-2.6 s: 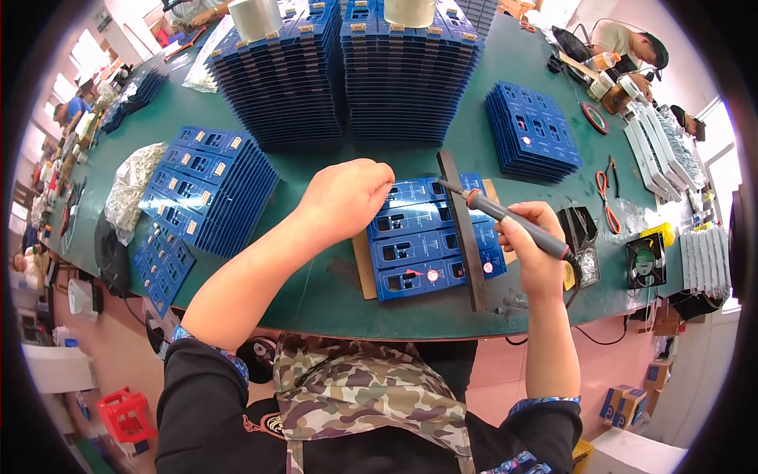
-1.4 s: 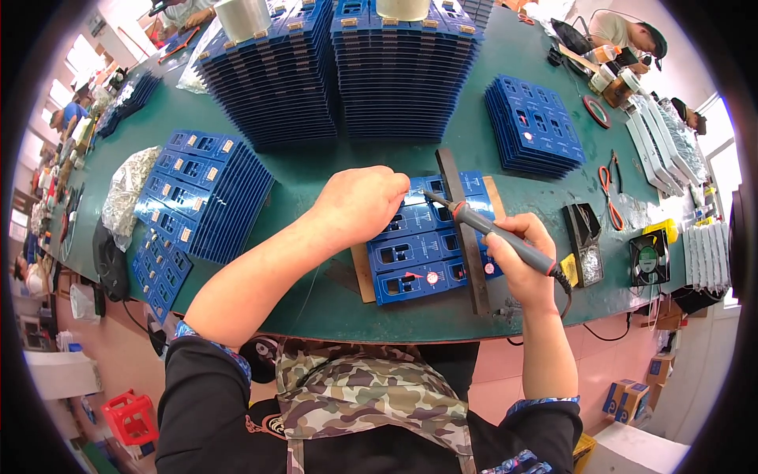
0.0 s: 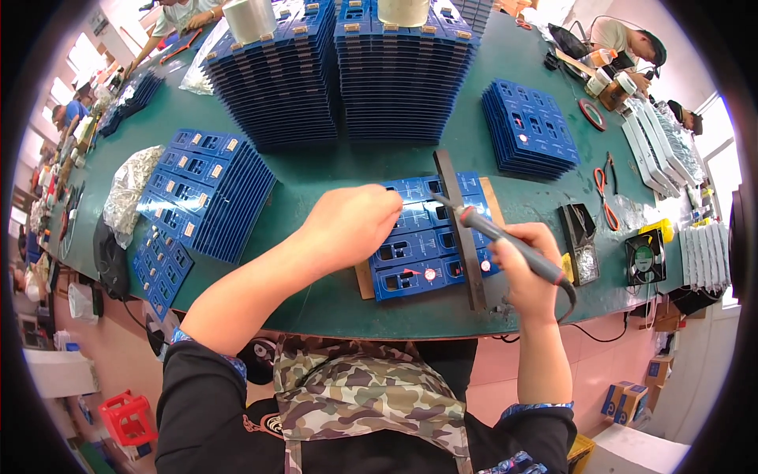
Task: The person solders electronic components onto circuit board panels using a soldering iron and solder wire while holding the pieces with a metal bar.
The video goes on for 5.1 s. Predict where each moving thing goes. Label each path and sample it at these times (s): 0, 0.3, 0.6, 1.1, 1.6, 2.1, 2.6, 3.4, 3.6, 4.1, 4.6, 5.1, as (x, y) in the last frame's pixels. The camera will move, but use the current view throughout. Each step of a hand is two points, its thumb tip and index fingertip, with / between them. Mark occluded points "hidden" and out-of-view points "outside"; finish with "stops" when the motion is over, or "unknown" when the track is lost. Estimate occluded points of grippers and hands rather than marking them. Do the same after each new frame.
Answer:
grey and red soldering iron: (499, 237) (488, 257) (493, 262) (497, 249) (489, 250) (490, 256) (520, 260) (513, 281) (502, 278) (496, 279) (496, 286) (496, 292)
thin solder wire: (410, 203) (451, 283) (437, 271) (408, 207) (414, 207) (417, 214) (425, 237) (404, 239) (408, 235) (415, 234) (417, 241) (420, 248)
left hand: (396, 215)/(390, 213) (436, 296)/(434, 287) (416, 275)/(418, 270) (387, 210)/(390, 206) (394, 211)/(396, 207) (401, 218)/(402, 213) (409, 247)/(410, 241) (387, 244)/(387, 241) (393, 235)/(391, 232) (399, 236)/(397, 232) unknown
right hand: (494, 246)/(500, 234) (466, 288)/(485, 250) (482, 283)/(494, 255) (498, 259)/(501, 245) (491, 262)/(494, 247) (494, 269)/(496, 253) (512, 278)/(517, 260) (514, 297)/(517, 274) (503, 289)/(508, 274) (499, 291)/(503, 277) (501, 298)/(503, 283) (502, 304)/(506, 290)

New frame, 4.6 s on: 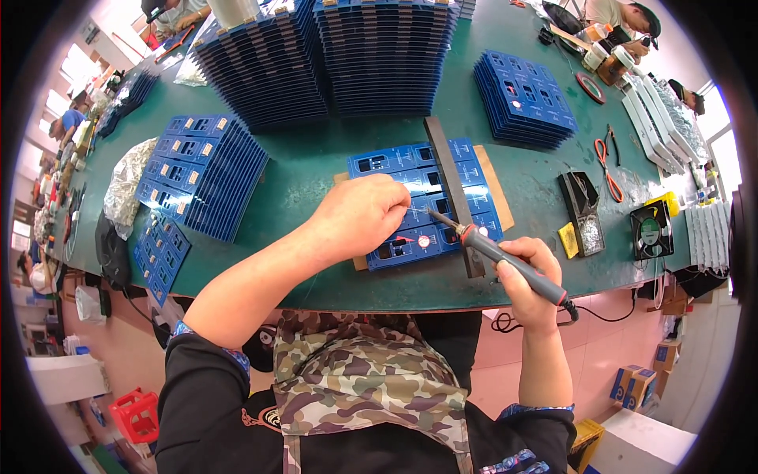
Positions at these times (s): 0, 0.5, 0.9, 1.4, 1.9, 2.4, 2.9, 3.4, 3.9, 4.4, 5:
grey and red soldering iron: (495, 254) (495, 260) (502, 258) (522, 274) (566, 248) (567, 227) (551, 196) (530, 181) (526, 182) (527, 186) (549, 198)
thin solder wire: (411, 210) (414, 217) (455, 290) (415, 252) (409, 179) (419, 146) (443, 138) (450, 139) (454, 143) (459, 151) (458, 153)
right hand: (501, 266)/(502, 251) (502, 273)/(506, 258) (484, 303)/(508, 260) (511, 307)/(520, 267) (572, 263)/(575, 242) (575, 241)/(577, 222) (556, 206)/(558, 191) (530, 187)/(530, 176) (528, 188)/(527, 178) (531, 194)/(529, 183) (552, 207)/(553, 197)

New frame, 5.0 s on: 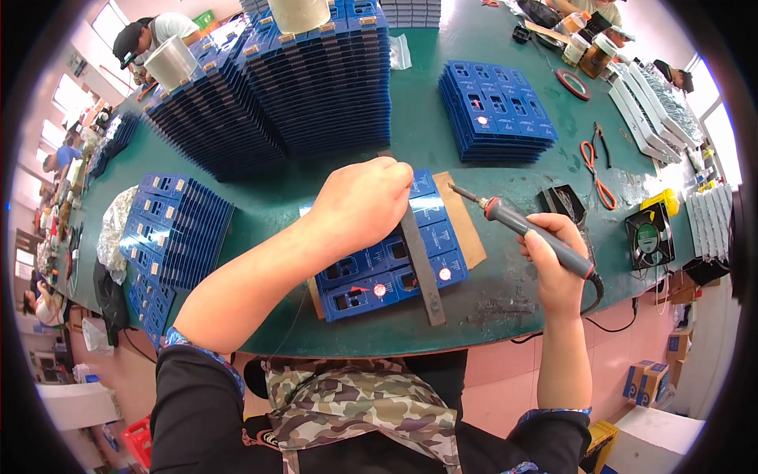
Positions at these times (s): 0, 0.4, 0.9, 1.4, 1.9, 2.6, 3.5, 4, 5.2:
grey and red soldering iron: (522, 226) (508, 235) (508, 241) (515, 250) (503, 269) (526, 268) (519, 272) (529, 283) (446, 226)
thin solder wire: (418, 186) (428, 198) (434, 203) (441, 214) (481, 304) (428, 221) (443, 233) (445, 251) (396, 300)
left hand: (403, 188)/(398, 186) (413, 194)/(408, 193) (423, 202)/(415, 203) (427, 213)/(418, 211) (469, 311)/(469, 303) (411, 228)/(413, 223) (426, 238)/(424, 236) (422, 256)/(422, 253) (382, 306)/(370, 277)
right hand: (526, 237)/(528, 224) (512, 241)/(514, 229) (514, 250)/(514, 237) (523, 257)/(525, 245) (485, 297)/(506, 261) (533, 284)/(534, 254) (525, 282)/(523, 267) (534, 293)/(531, 280) (420, 260)/(432, 230)

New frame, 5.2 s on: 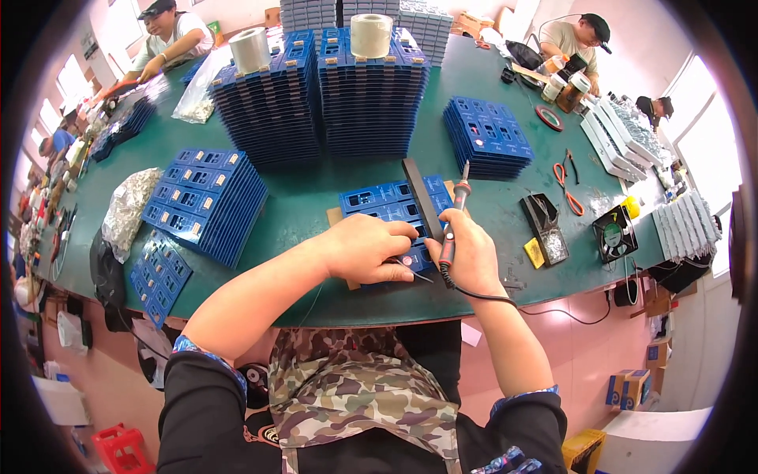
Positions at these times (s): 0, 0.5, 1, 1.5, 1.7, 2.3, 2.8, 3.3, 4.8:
grey and red soldering iron: (455, 216) (464, 215) (533, 252) (495, 236) (491, 239) (494, 238) (542, 242) (592, 183) (536, 252)
thin solder wire: (416, 274) (413, 273) (422, 267) (345, 170) (343, 182) (349, 175) (374, 161) (357, 168) (402, 258)
long dark metal bar: (429, 217) (441, 213) (515, 245) (521, 245) (521, 245) (521, 245) (521, 245) (521, 245) (512, 244)
blue circuit board panel: (400, 225) (400, 225) (400, 225) (400, 225) (404, 228) (406, 224) (427, 277) (516, 141) (490, 126)
left hand: (406, 277)/(393, 256) (404, 289)/(412, 254) (407, 281)/(411, 251) (337, 185)/(332, 176) (331, 194)/(328, 187) (339, 195)/(338, 192) (367, 196)/(377, 188) (355, 194)/(359, 197) (403, 277)/(407, 248)
right hand: (433, 243)/(445, 218) (447, 236)/(455, 216) (518, 267)/(525, 254) (476, 261)/(487, 239) (472, 260)/(481, 239) (472, 258)/(484, 237) (512, 250)/(532, 225) (572, 175)/(589, 168) (513, 267)/(529, 251)

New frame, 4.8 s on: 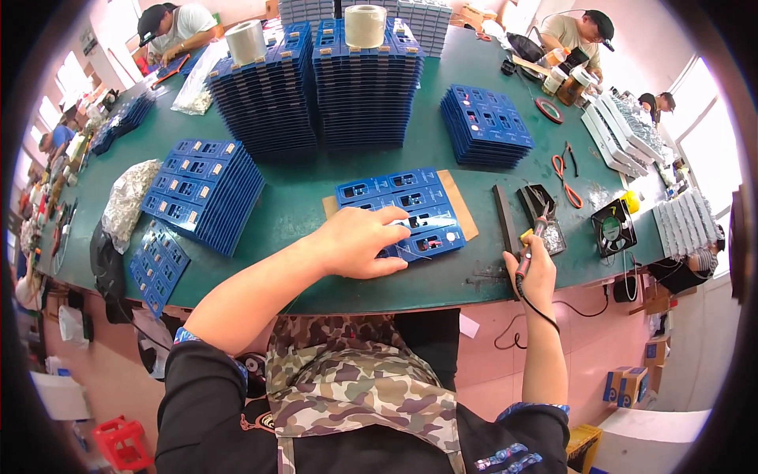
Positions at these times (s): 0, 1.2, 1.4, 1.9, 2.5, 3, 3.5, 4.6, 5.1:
grey and red soldering iron: (533, 243) (440, 204) (440, 204) (462, 213) (468, 232) (456, 200) (447, 199) (446, 212) (467, 224)
thin solder wire: (397, 246) (338, 256) (337, 255) (357, 254) (406, 270) (366, 182) (374, 179) (384, 188) (380, 198)
long dark metal bar: (508, 235) (415, 205) (416, 206) (420, 213) stops
left hand: (397, 266)/(402, 237) (330, 273)/(329, 248) (327, 274)/(327, 249) (344, 267)/(344, 260) (386, 273)/(383, 270) (353, 180)/(351, 182) (362, 179)/(362, 180) (371, 190)/(370, 191) (368, 200)/(364, 199)
right hand: (509, 258)/(526, 242) (426, 225)/(429, 208) (425, 226)/(429, 209) (422, 244)/(443, 219) (443, 262)/(462, 243) (455, 206)/(454, 194) (446, 205)/(447, 195) (445, 222)/(447, 210) (473, 232)/(475, 220)

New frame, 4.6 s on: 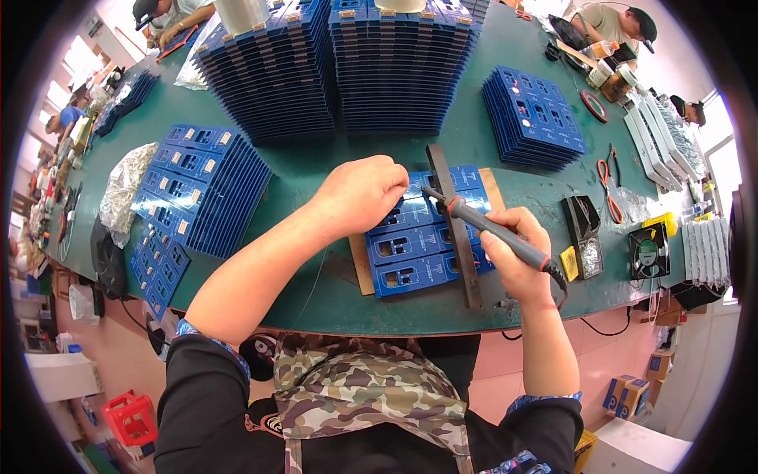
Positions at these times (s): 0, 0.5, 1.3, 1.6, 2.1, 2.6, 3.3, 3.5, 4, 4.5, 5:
grey and red soldering iron: (486, 225) (509, 246) (492, 249) (492, 254) (509, 269) (498, 280) (497, 289) (499, 292) (525, 311) (456, 248) (550, 330)
thin solder wire: (413, 187) (409, 201) (422, 204) (425, 208) (422, 222) (429, 226) (434, 237) (439, 240) hidden hidden hidden
left hand: (398, 189)/(397, 189) (395, 203)/(390, 201) (411, 207)/(405, 206) (414, 212)/(408, 211) (407, 226)/(402, 223) (418, 230)/(411, 229) (425, 240)/(418, 238) (427, 242)/(419, 241) (459, 328)/(455, 321) (466, 336)/(453, 324) (468, 352)/(467, 341)
right hand: (484, 238)/(487, 222) (516, 257)/(519, 241) (498, 261)/(501, 248) (497, 266)/(501, 253) (514, 284)/(518, 268) (503, 293)/(508, 279) (502, 304)/(508, 288) (503, 308)/(509, 292) (506, 320)/(522, 285) (476, 302)/(493, 279) (516, 317)/(537, 296)

